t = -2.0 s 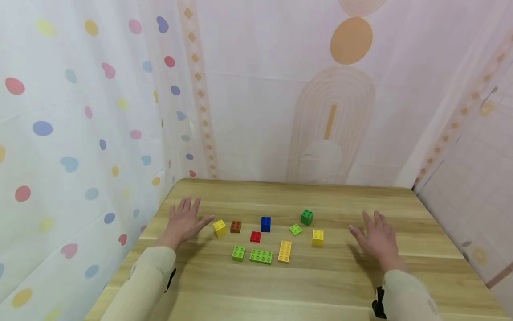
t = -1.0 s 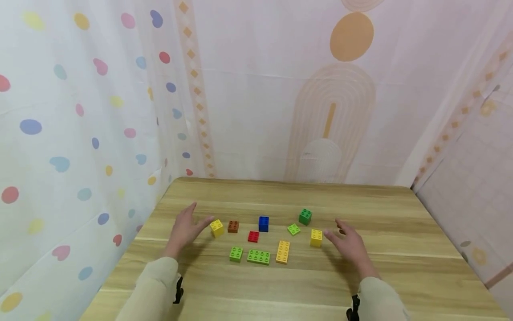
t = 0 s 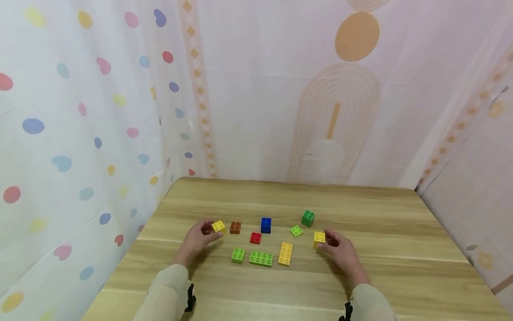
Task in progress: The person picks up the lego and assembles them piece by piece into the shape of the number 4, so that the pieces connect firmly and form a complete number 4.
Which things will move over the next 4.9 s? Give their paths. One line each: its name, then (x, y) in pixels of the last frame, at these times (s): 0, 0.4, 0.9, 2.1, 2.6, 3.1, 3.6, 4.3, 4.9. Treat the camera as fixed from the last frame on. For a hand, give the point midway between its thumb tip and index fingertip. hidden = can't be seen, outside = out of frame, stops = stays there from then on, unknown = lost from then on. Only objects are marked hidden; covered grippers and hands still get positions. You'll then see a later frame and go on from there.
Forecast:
yellow square brick: (219, 228) (219, 229) (216, 227) (263, 212) (286, 218) (305, 224) (315, 230) (318, 233) (318, 234)
left hand: (207, 226) (206, 229) (204, 226) (250, 211) (273, 218) (292, 224) (301, 228) (304, 232) (303, 233)

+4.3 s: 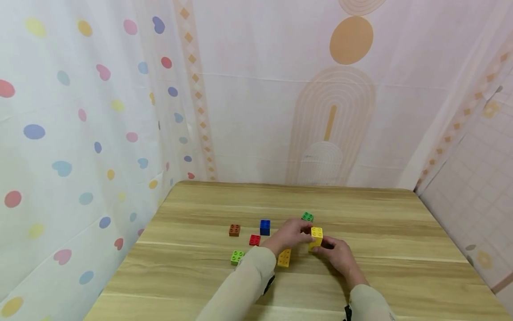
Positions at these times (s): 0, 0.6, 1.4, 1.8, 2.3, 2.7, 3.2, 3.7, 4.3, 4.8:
long lime green brick: (261, 261) (261, 261) (261, 261) (261, 261) (261, 261) (261, 261) (261, 261) (260, 261) (263, 248) (271, 231)
left hand: (302, 233) (302, 234) (301, 233) (283, 219) (268, 225) (251, 245) (247, 257) (248, 260) (250, 249) (257, 231)
right hand: (301, 242) (302, 240) (303, 229) stops

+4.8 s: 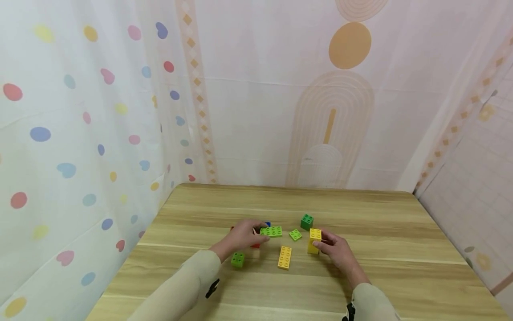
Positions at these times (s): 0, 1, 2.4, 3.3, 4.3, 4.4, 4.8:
long lime green brick: (271, 232) (299, 222) (310, 231) stops
left hand: (258, 232) (284, 223) (296, 231) (295, 230) (273, 228) (272, 230) (270, 241)

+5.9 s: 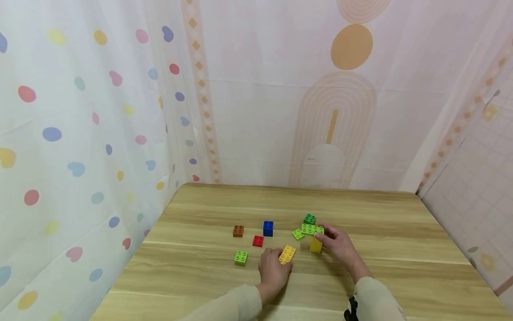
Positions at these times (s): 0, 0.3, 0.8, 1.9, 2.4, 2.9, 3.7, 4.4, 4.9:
long yellow brick: (287, 255) (286, 253) (283, 249) (284, 225) (291, 218) (299, 222) (303, 226) stops
left hand: (276, 255) (274, 254) (272, 250) (273, 227) (278, 220) (286, 222) (288, 224) stops

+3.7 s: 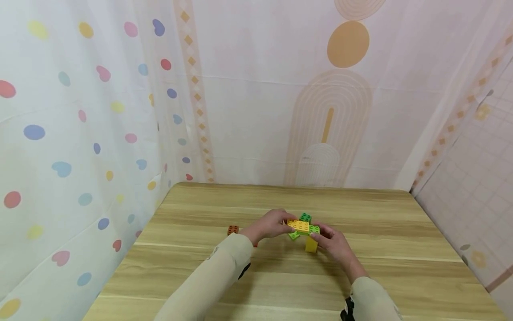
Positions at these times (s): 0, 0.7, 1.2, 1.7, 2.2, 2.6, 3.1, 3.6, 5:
left hand: (283, 224) (286, 225) (287, 225) (285, 226) (277, 226) (265, 223) (250, 218) (243, 226) (241, 240)

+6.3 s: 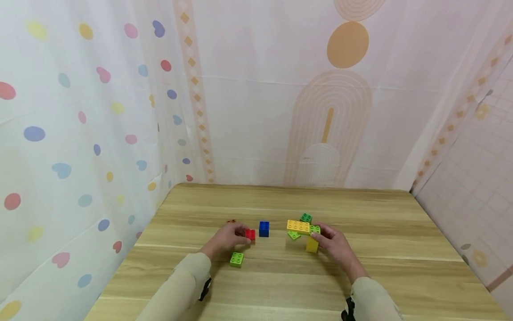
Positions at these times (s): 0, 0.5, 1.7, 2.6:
red square brick: (250, 235) (251, 225) (275, 226) (287, 228)
left hand: (239, 235) (239, 225) (264, 224) (278, 226)

